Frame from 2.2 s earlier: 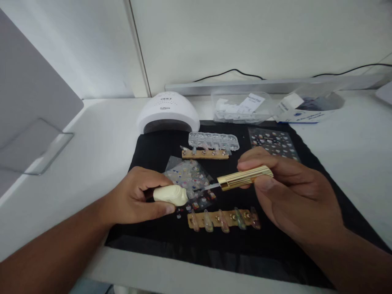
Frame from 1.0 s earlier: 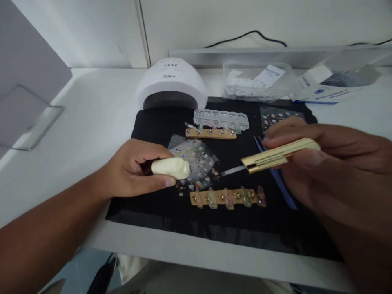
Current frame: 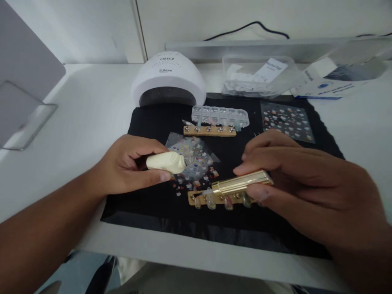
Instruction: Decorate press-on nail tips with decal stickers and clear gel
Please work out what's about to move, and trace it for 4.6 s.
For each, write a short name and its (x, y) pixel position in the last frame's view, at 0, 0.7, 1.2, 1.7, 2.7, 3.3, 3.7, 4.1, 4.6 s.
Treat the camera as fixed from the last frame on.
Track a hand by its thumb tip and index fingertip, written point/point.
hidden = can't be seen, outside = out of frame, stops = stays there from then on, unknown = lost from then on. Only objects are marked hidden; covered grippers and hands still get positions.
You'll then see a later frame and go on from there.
cream gel polish bottle: (167, 163) (169, 164) (171, 166) (172, 168) (178, 177) (161, 157) (161, 159) (161, 160) (161, 163)
gold cap with applicator brush: (241, 183) (242, 181) (279, 156) (277, 153) (251, 171) (265, 171) (236, 182) (236, 177) (228, 172)
left hand: (172, 175)/(173, 169) (173, 175)/(176, 169) (176, 179)/(175, 174) (176, 182)/(176, 176) (182, 191)/(175, 184) (166, 167)/(165, 164) (166, 170)/(166, 165) (166, 173)/(166, 169) (169, 176)/(167, 170)
right hand: (233, 180)/(232, 179) (237, 176)/(236, 178) (285, 150)/(270, 146) (285, 153)/(277, 137) (254, 169)/(242, 160) (280, 159)/(255, 162) (236, 173)/(229, 176) (234, 169)/(230, 174) (229, 165)/(225, 171)

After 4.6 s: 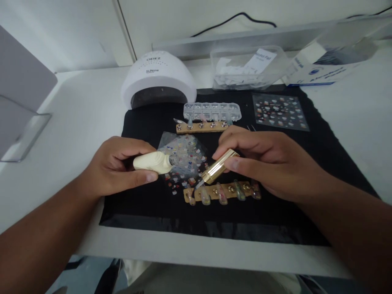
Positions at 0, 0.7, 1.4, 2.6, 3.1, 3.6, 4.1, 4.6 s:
cream gel polish bottle: (153, 163) (154, 163) (155, 164) (167, 168) (164, 167) (153, 156) (155, 160) (155, 161)
gold cap with applicator brush: (219, 167) (219, 161) (218, 160) (216, 160) (230, 149) (230, 158) (225, 172) (224, 163)
left hand: (161, 175)/(159, 169) (161, 174)/(161, 169) (160, 174)/(161, 171) (170, 179)/(171, 175) (168, 178)/(167, 175) (159, 168)/(157, 165) stops
right hand: (219, 159)/(216, 166) (219, 154)/(214, 159) (220, 152)/(216, 156) (217, 160)/(209, 151) (228, 146)/(222, 143) (230, 154)/(225, 151) (223, 165)/(217, 165) (223, 159)/(220, 159)

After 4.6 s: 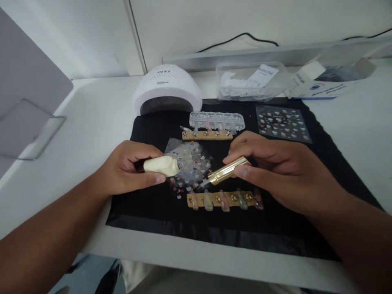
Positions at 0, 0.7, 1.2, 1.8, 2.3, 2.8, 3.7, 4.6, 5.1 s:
cream gel polish bottle: (162, 166) (168, 175) (178, 178) (178, 181) (163, 164) (162, 168) stops
gold cap with applicator brush: (228, 171) (252, 157) (219, 174) (247, 164) (251, 174) (245, 177) (244, 187) (246, 193) (247, 183)
left hand: (166, 176)/(166, 172) (172, 186)/(172, 181) (181, 189)/(177, 186) (182, 194)/(179, 188) (166, 175)/(164, 173) stops
right hand: (227, 167)/(224, 167) (261, 154)/(252, 144) (226, 172)/(217, 167) (249, 159)/(242, 159) (251, 159)/(244, 169) (242, 168)/(240, 176) (241, 177)/(244, 188) (244, 181)/(245, 194) (247, 175)/(247, 186)

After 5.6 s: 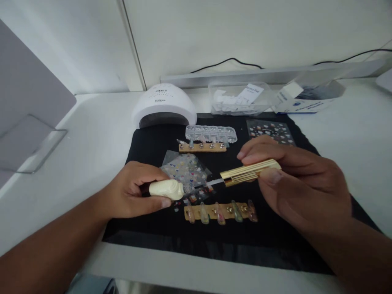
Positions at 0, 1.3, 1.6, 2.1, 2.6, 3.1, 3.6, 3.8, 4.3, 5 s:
gold cap with applicator brush: (250, 172) (240, 185) (234, 197) (235, 197) (236, 195) (237, 188) (245, 168) (240, 171) (214, 191) (239, 180)
right hand: (258, 168)/(249, 160) (240, 177)/(236, 180) (230, 191)/(230, 199) (231, 192)/(229, 199) (234, 189)/(233, 198) (234, 180)/(234, 185) (246, 159)/(241, 158) (242, 163)/(236, 160) (218, 195)/(208, 187) (235, 171)/(233, 176)

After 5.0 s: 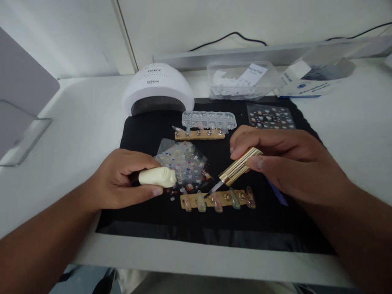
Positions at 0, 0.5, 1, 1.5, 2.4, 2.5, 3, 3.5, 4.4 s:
cream gel polish bottle: (158, 177) (157, 178) (158, 178) (158, 178) (165, 182) (165, 182) (175, 184) (214, 187) (215, 187)
gold cap with applicator brush: (240, 166) (233, 172) (229, 174) (228, 170) (241, 156) (238, 158) (231, 181) (308, 188) (287, 181)
left hand: (162, 187)/(162, 182) (161, 186)/(163, 183) (162, 186)/(162, 183) (162, 186)/(163, 184) (167, 193)/(167, 187) (168, 192)/(166, 187) (182, 199)/(177, 194) (224, 209)/(219, 198) (223, 201)/(219, 195)
right hand: (236, 156)/(233, 162) (230, 163)/(227, 168) (229, 166)/(225, 172) (227, 163)/(224, 168) (249, 149)/(237, 146) (244, 152)/(233, 150) (233, 181)/(225, 172) (316, 184)/(304, 176) (292, 176)/(283, 171)

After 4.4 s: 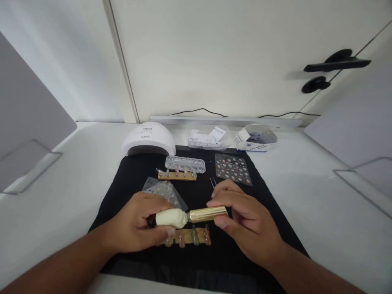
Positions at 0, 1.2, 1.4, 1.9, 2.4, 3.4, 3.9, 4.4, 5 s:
cream gel polish bottle: (172, 218) (154, 198) (154, 198) (154, 198) (154, 199) (160, 211) (162, 212) (155, 203) (157, 201)
gold cap with applicator brush: (208, 214) (202, 221) (204, 218) (207, 225) (206, 230) (217, 202) (200, 210) (216, 235) (202, 242)
left hand: (175, 229)/(175, 225) (158, 207)/(159, 204) (157, 206)/(159, 204) (156, 209)/(158, 205) (157, 209)/(160, 206) (163, 223)/(164, 216) (166, 222)/(166, 214) (159, 212)/(161, 211) (160, 212)/(161, 207)
right hand: (212, 211)/(207, 207) (201, 214)/(200, 221) (204, 211)/(203, 216) (204, 219)/(204, 221) (203, 224)/(205, 226) (218, 197)/(213, 195) (200, 209)/(193, 203) (223, 225)/(222, 221) (197, 240)/(198, 242)

